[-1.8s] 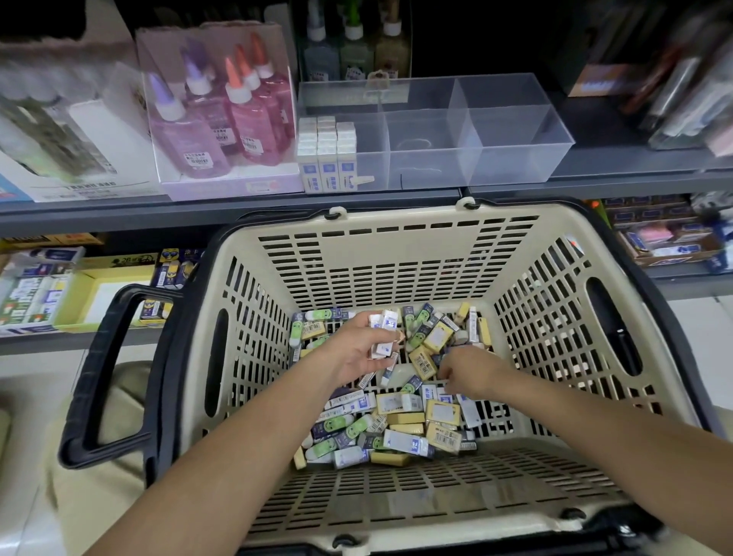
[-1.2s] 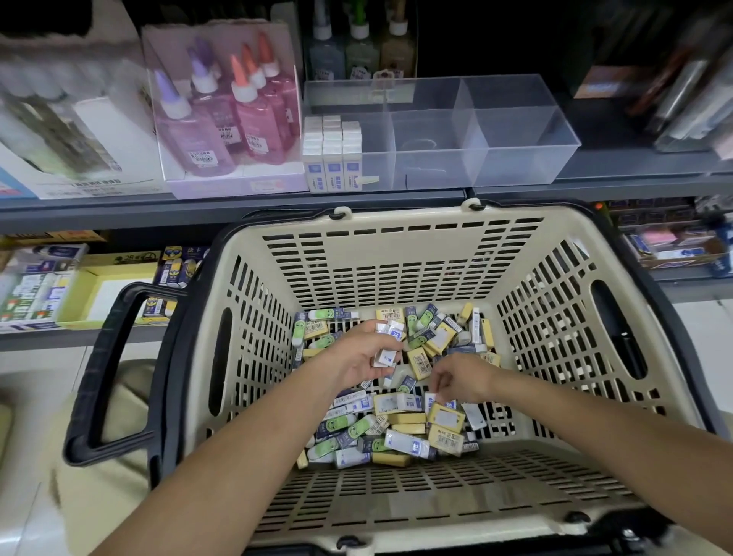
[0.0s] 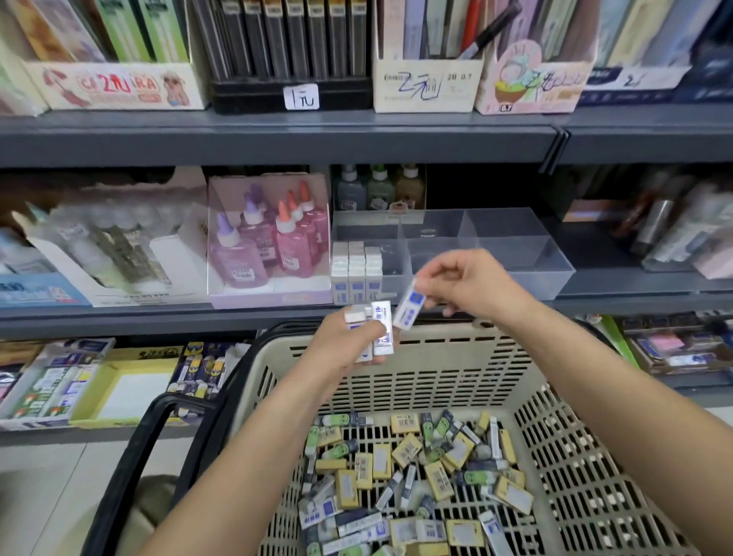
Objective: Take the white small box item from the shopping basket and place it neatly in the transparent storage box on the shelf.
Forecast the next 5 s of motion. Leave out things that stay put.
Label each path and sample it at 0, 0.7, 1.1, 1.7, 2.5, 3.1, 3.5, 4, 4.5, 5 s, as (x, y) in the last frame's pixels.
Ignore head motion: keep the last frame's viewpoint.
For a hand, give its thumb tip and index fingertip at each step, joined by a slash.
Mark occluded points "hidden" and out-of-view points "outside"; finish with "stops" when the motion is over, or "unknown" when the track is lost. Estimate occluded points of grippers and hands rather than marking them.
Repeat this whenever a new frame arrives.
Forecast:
small white and blue eraser box: (383, 327) (327, 275) (327, 275) (357, 288) (405, 247) (389, 283) stops
small white and blue eraser box: (363, 327) (308, 271) (307, 271) (328, 280) (328, 280) (345, 290) (349, 287) (371, 288) (382, 276) (391, 266)
small white and blue eraser box: (354, 320) (303, 282) (303, 281) (323, 291) (325, 289) (332, 281) (329, 280) (344, 286) (339, 282) (337, 273)
small white and blue eraser box: (410, 306) (376, 236) (371, 246) stops
left hand: (381, 327)/(387, 316) (325, 276)/(323, 266) (324, 276)/(323, 266) (355, 282)/(353, 269) (357, 278)/(352, 269) (352, 282)/(353, 277) (349, 284)/(352, 274) (360, 283)/(365, 279) (353, 286)/(351, 279) (341, 275)/(342, 270)
right hand: (417, 286)/(419, 288) (382, 222)/(377, 220) (384, 236)/(374, 238) (353, 259)/(353, 267) (404, 244)/(400, 233) (384, 277)/(385, 270) (384, 282)/(380, 261) (379, 269)/(371, 270) (396, 259)/(391, 254) (394, 260)/(386, 258)

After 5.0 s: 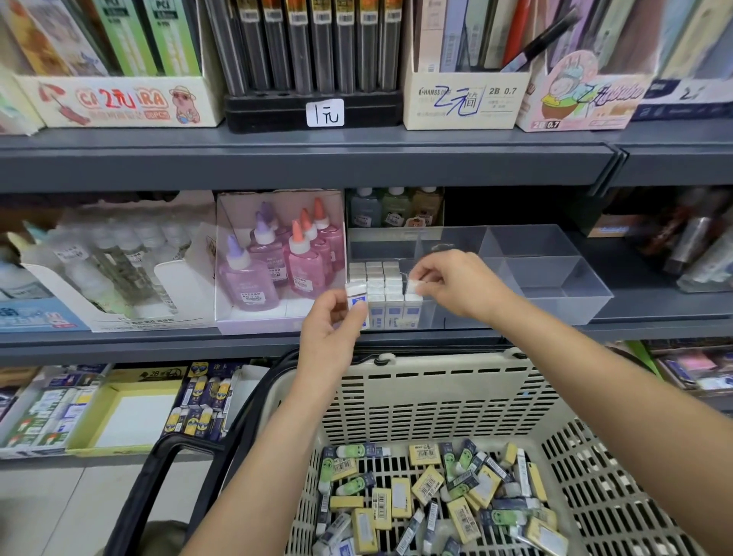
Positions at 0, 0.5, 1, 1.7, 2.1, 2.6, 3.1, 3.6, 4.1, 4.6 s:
small white and blue eraser box: (357, 300) (374, 308) (416, 271) (411, 284) stops
small white and blue eraser box: hidden hidden hidden outside outside outside (423, 515) (405, 527) (416, 546) (416, 522)
left hand: (361, 303)/(362, 297) (374, 311)/(379, 296) (354, 306)/(350, 285) (368, 327)/(375, 319) (447, 482)/(445, 474) (422, 499)/(421, 498) (436, 511)/(430, 518) (424, 524)/(418, 526) outside/(430, 549) outside/(426, 521)
right hand: (416, 283)/(407, 281) (388, 283)/(381, 278) (420, 258)/(420, 257) (447, 301)/(434, 291) (515, 538)/(532, 540) outside (458, 545)/(448, 531) outside outside outside

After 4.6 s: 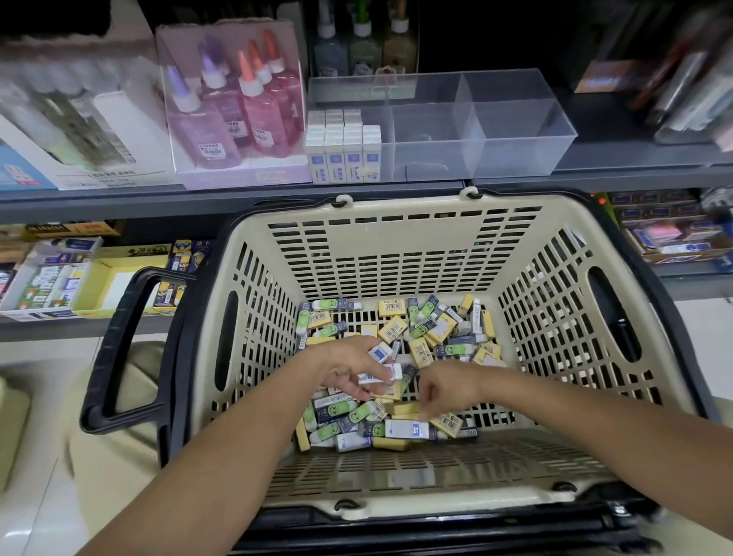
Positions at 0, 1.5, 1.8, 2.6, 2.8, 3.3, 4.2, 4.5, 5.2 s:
small white and blue eraser box: (379, 353) (383, 346) (377, 317) (369, 307) (370, 307) (374, 308) (355, 234) (350, 203) (290, 150)
small white and blue eraser box: (380, 374) (387, 323) (387, 327) hidden hidden hidden (367, 236) (361, 200) hidden
small white and blue eraser box: (407, 429) (393, 320) (390, 331) hidden hidden hidden hidden hidden hidden
small white and blue eraser box: (476, 318) (467, 313) (399, 314) (378, 326) (379, 327) (383, 328) (369, 257) (365, 219) (311, 166)
small white and blue eraser box: hidden hidden hidden (473, 361) (473, 361) (465, 361) (391, 233) (382, 198) (373, 128)
left hand: (394, 379)/(388, 352) (408, 336)/(401, 324) (408, 312)/(382, 308) (399, 322)/(387, 310) (401, 324)/(389, 311) (406, 327)/(396, 312) (395, 259)/(389, 238) (388, 214)/(369, 194) (318, 132)/(323, 145)
right hand: (416, 417)/(425, 412) (464, 321)/(476, 330) (398, 322)/(406, 334) (476, 337)/(462, 342) (499, 345)/(486, 347) (464, 362)/(469, 357) (397, 210)/(392, 221) (382, 172)/(383, 179) (371, 115)/(367, 121)

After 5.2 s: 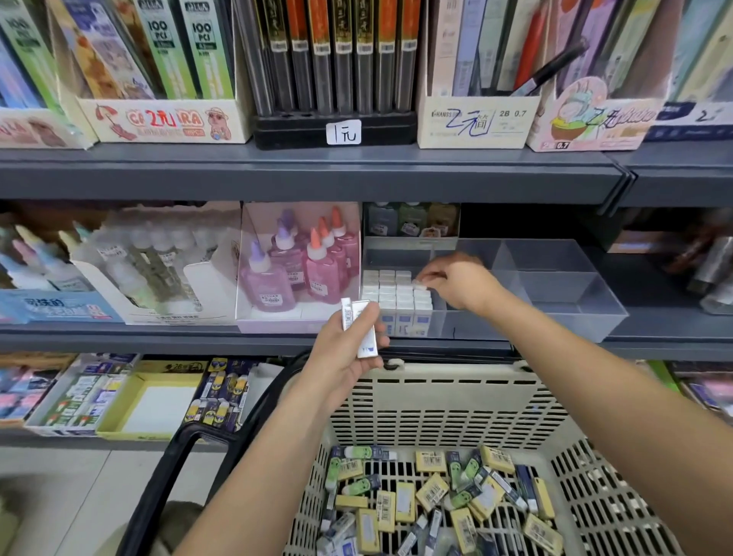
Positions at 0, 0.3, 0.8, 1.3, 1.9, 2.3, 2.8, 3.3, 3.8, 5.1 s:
small white and blue eraser box: (347, 313) (347, 315) (347, 316) (358, 326) (365, 324) (374, 310) (351, 310) (366, 314) (356, 313) (348, 309)
small white and blue eraser box: hidden hidden hidden hidden (386, 333) (390, 311) (368, 313) (386, 318) (422, 304) (426, 268)
small white and blue eraser box: (365, 329) (365, 330) (365, 332) (376, 335) (413, 328) (418, 313) (425, 277) (421, 279) hidden (422, 283)
left hand: (377, 304)/(379, 312) (375, 306)/(379, 312) (377, 308)/(380, 313) (378, 319)/(389, 320) (402, 324)/(399, 316) (409, 319)/(393, 302) (382, 308)/(376, 305) (392, 318)/(395, 310) (383, 307)/(384, 305) (374, 309)/(375, 306)
right hand: (421, 277)/(415, 279) (425, 273)/(417, 278) (417, 279)/(412, 279) (415, 274)/(410, 269) (422, 306)/(412, 300) (431, 281)/(427, 289) (436, 265)/(420, 265) (416, 268)/(408, 268) (437, 284)/(431, 289) (435, 256)/(423, 255)

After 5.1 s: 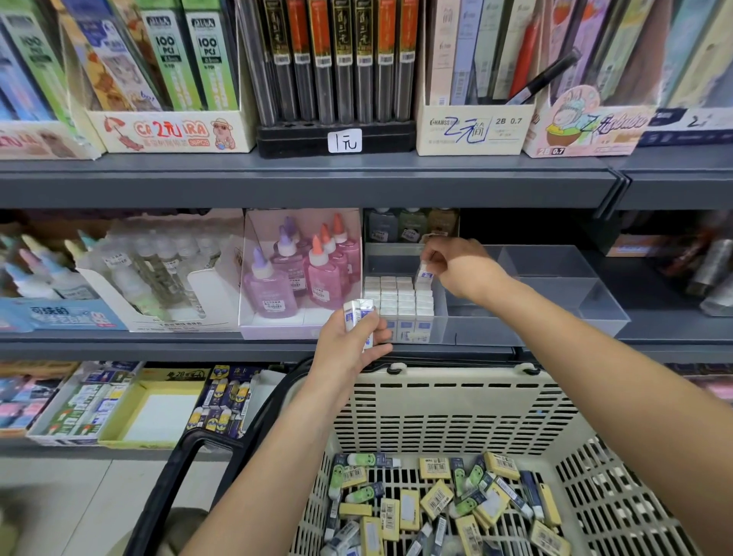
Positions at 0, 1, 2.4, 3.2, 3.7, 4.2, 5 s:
small white and blue eraser box: (349, 314) (350, 315) (352, 314) (373, 330) (403, 328) (454, 282) (439, 297)
small white and blue eraser box: (363, 320) (365, 322) (367, 322) (447, 289) (440, 312) (438, 323) (438, 323)
left hand: (376, 313)/(376, 311) (376, 313)/(376, 311) (375, 321)/(382, 313) (375, 320)/(394, 320) (401, 326)/(406, 320) (369, 303)/(371, 287) (370, 321)/(360, 294)
right hand: (435, 261)/(423, 260) (437, 252)/(424, 248) (435, 278)/(419, 275) (453, 277)/(452, 278) (427, 291)/(446, 311) (448, 269)/(459, 267) (429, 288)/(440, 288)

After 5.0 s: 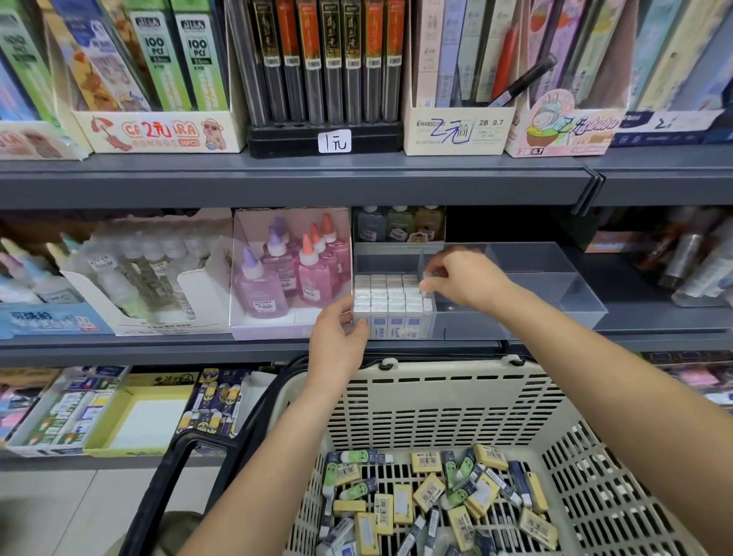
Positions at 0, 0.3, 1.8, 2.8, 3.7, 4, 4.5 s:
small white and blue eraser box: hidden hidden (387, 525) (352, 484) (361, 471) (378, 445) (362, 338)
small white and blue eraser box: hidden hidden hidden (370, 478) (379, 470) (397, 442) (383, 343)
small white and blue eraser box: hidden hidden hidden hidden (400, 484) (420, 459) (442, 324)
left hand: (361, 318)/(350, 293) (360, 320)/(351, 296) (386, 542)/(374, 543) (370, 480)/(368, 473) (383, 472)/(385, 459) (400, 444)/(402, 430) (379, 339)/(382, 332)
right hand: (418, 285)/(428, 285) (431, 290)/(437, 310) (391, 544)/(394, 528) (382, 504)/(386, 508) (410, 463)/(398, 463) (427, 436)/(418, 429) (452, 318)/(462, 314)

